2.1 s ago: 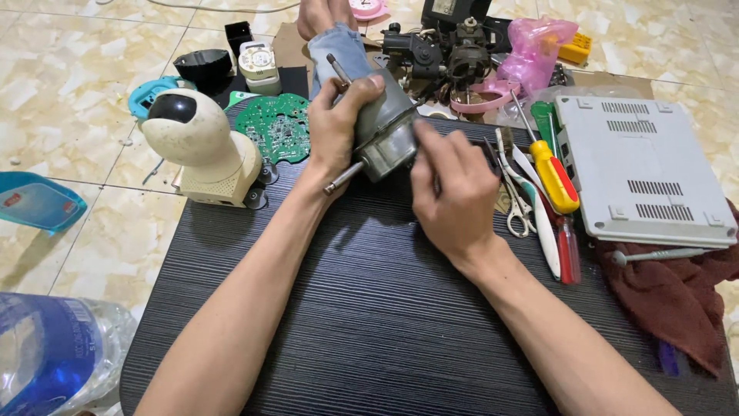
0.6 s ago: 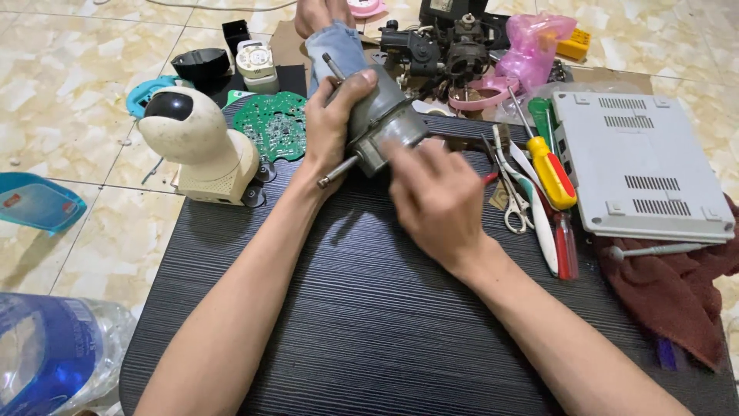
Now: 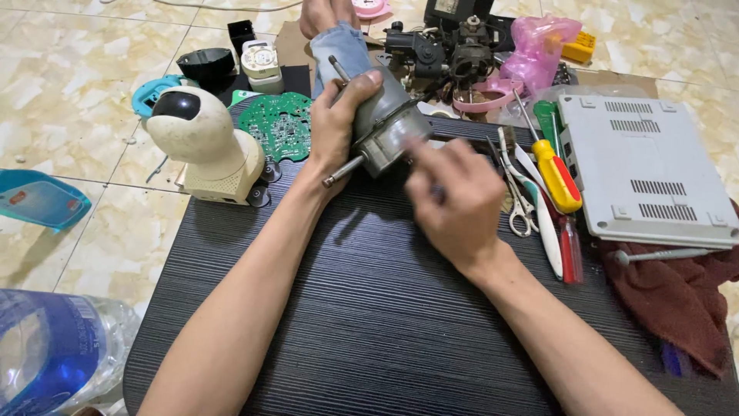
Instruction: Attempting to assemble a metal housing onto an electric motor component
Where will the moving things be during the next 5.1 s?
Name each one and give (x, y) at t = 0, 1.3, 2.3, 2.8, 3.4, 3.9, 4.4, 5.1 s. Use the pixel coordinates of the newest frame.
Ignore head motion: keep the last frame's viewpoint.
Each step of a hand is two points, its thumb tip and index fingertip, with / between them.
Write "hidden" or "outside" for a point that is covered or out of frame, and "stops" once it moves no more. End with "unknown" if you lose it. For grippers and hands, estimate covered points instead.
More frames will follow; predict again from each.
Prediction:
left hand: (374, 83)/(371, 80) (375, 82)/(372, 81) (372, 83)/(371, 82) (383, 76)/(367, 88) (380, 80)/(366, 85) (374, 79)/(367, 81) (374, 84)/(378, 86) (394, 102)/(375, 74)
right hand: (424, 168)/(410, 137) (422, 153)/(420, 133) (424, 155)/(424, 129) (425, 147)/(416, 131) (406, 161)/(400, 150) (413, 149)/(406, 135) (425, 153)/(424, 132) (431, 153)/(427, 133)

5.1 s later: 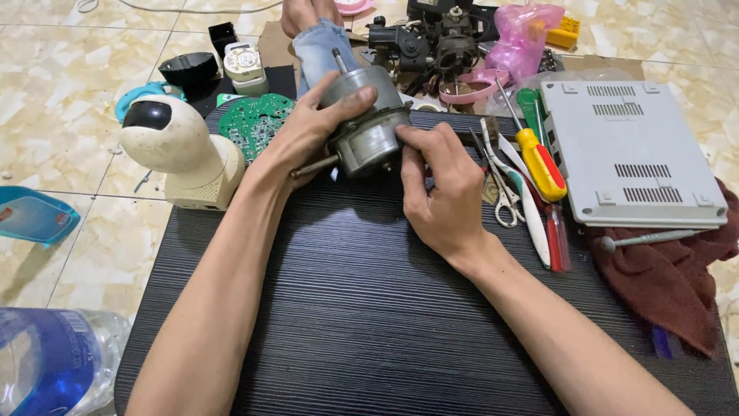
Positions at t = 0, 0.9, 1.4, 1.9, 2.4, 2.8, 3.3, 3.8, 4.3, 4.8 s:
right hand: (407, 150)/(400, 131) (393, 155)/(386, 134) (397, 161)/(384, 141) (410, 156)/(396, 133) (406, 152)/(391, 124) (387, 173)/(374, 143) (395, 150)/(389, 126) (412, 141)/(406, 117) (420, 136)/(408, 117) (418, 145)/(409, 126)

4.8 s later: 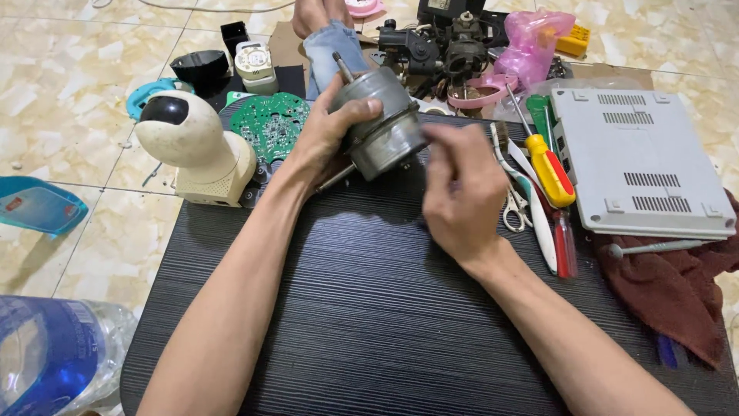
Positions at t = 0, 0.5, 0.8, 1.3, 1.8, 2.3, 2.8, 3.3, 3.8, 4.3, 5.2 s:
grey metal electric motor: (381, 121) (381, 119) (381, 120) (385, 119) (393, 114) (395, 111) (390, 118) stops
left hand: (376, 109)/(368, 68) (374, 104)/(369, 68) (373, 106)/(372, 69) (378, 98)/(369, 70) (376, 95)/(381, 79) (377, 90)/(348, 86) (391, 99)/(337, 83) (390, 97)/(341, 89) (395, 108)/(334, 107) (395, 110)/(335, 114) (389, 112)/(331, 119)
right hand: (433, 145)/(426, 126) (410, 178)/(402, 177) (397, 184)/(394, 175) (446, 147)/(441, 137) (453, 138)/(447, 130) (436, 136)/(426, 126) (437, 136)/(429, 127) (422, 150)/(416, 132) (430, 143)/(422, 132) (438, 141)/(428, 131) (424, 150)/(415, 139)

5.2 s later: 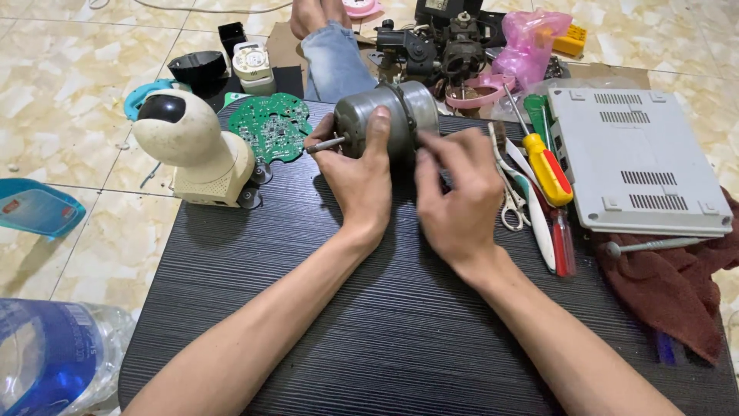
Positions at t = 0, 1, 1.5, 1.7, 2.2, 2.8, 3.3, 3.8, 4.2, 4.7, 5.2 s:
right hand: (425, 150)/(416, 139) (431, 144)/(425, 134) (437, 147)/(427, 143) (446, 145)/(439, 141) (455, 142)/(445, 135) (422, 154)/(414, 146) (423, 155)/(413, 145) (428, 154)/(419, 144) (449, 148)/(437, 139) stops

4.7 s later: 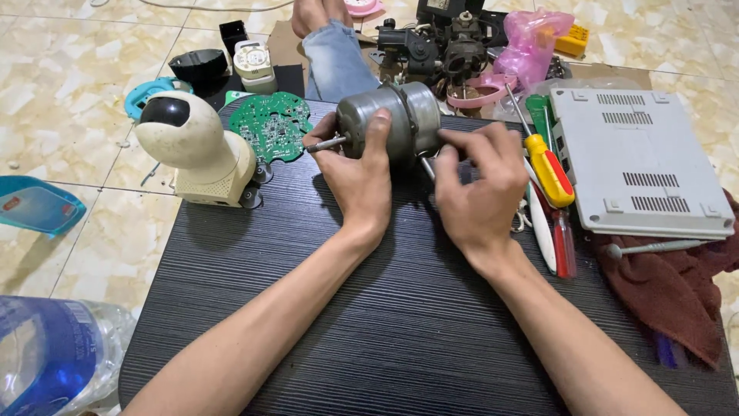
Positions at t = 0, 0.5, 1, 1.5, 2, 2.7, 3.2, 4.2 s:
right hand: (449, 144)/(439, 136) (450, 147)/(438, 134) (449, 146)/(438, 136) (451, 146)/(441, 137) (435, 150)/(425, 141) (437, 153)/(429, 140) stops

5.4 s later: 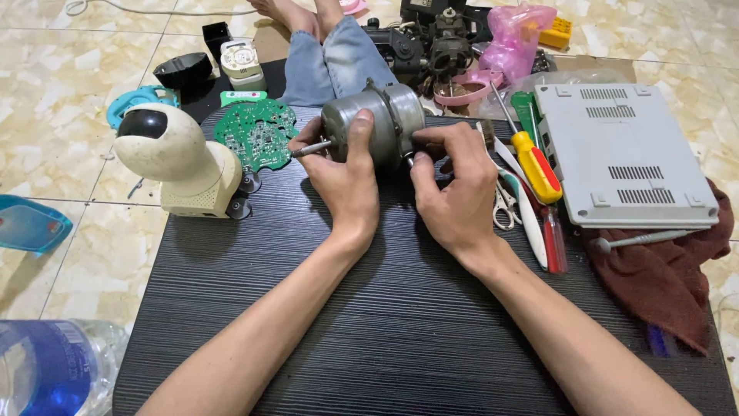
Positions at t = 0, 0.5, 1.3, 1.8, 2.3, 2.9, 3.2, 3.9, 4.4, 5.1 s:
grey metal electric motor: (373, 125) (371, 126) (373, 126) (363, 124) (366, 130) (407, 116) (390, 127) (375, 125) stops
left hand: (373, 112)/(320, 121) (371, 111)/(317, 119) (372, 111)/(321, 118) (362, 117)/(311, 126) (355, 121)/(315, 125) (400, 103)/(356, 98) (392, 118)/(334, 118) (375, 108)/(327, 103) (362, 112)/(328, 106) (362, 112)/(326, 106)
right hand: (420, 152)/(413, 139) (418, 152)/(412, 138) (417, 149)/(412, 143) (400, 145)/(398, 141) (393, 158)/(393, 154) (430, 149)/(432, 143) (423, 154)/(424, 150) (426, 145)/(425, 139) (414, 149)/(410, 144) (424, 148)/(423, 145)

